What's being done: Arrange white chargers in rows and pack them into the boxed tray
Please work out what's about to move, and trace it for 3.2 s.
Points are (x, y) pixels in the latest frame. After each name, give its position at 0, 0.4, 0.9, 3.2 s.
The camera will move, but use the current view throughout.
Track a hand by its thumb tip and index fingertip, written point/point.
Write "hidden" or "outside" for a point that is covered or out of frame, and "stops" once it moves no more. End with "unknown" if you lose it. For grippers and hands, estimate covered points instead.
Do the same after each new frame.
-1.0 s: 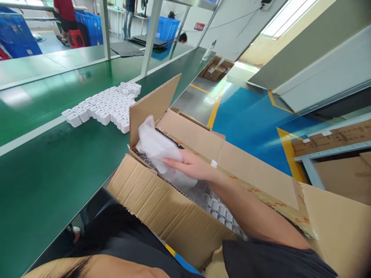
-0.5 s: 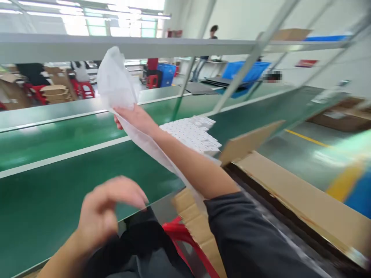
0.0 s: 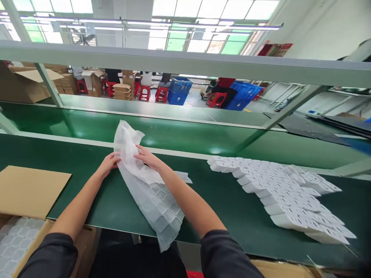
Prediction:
translucent white foam sheet: (145, 185) (142, 189) (119, 190) (109, 212)
left hand: (123, 159)/(122, 155) (115, 157)/(115, 157) (99, 157)/(96, 158) unknown
right hand: (132, 155)/(133, 146) (147, 161)/(144, 154) (141, 169)/(138, 159) (106, 227)/(101, 230)

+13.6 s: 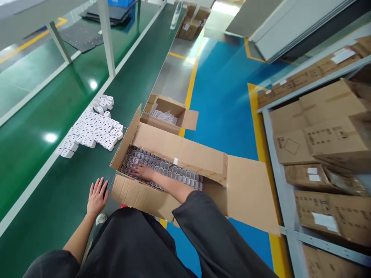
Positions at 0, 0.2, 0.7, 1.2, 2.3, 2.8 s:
row of white chargers: hidden hidden hidden (144, 173) (68, 217) (64, 215)
left hand: (107, 191)/(107, 180) (107, 192)/(108, 181) (108, 194)/(108, 182) (108, 194)/(109, 182) (68, 225)/(62, 218) (57, 229)/(53, 222)
right hand: (139, 175)/(130, 174) (136, 176)/(127, 176) (140, 181)/(127, 177) (153, 180)/(132, 171) (67, 216)/(62, 222) (73, 208)/(71, 208)

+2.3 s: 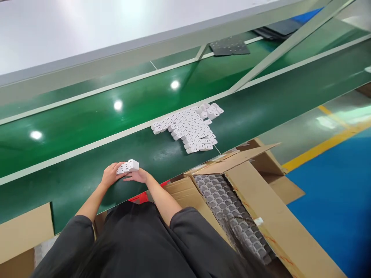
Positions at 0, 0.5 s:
left hand: (125, 172)/(122, 164) (118, 168)/(116, 160)
right hand: (129, 166)/(123, 166) (132, 164)/(130, 162)

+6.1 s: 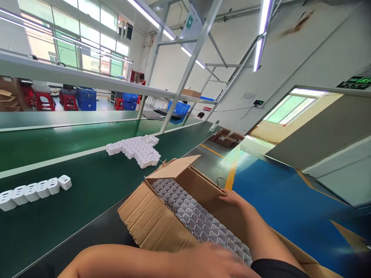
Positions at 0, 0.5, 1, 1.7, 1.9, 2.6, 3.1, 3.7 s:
large cardboard box of chargers: (194, 216) (195, 225) (211, 245) (209, 234) (206, 214) (194, 215) (180, 215) (180, 215)
right hand: (216, 196)/(217, 195) (213, 197)/(216, 199) (218, 196)/(220, 189) (175, 216)/(159, 195) (168, 217)/(150, 197) (164, 220)/(147, 203) unknown

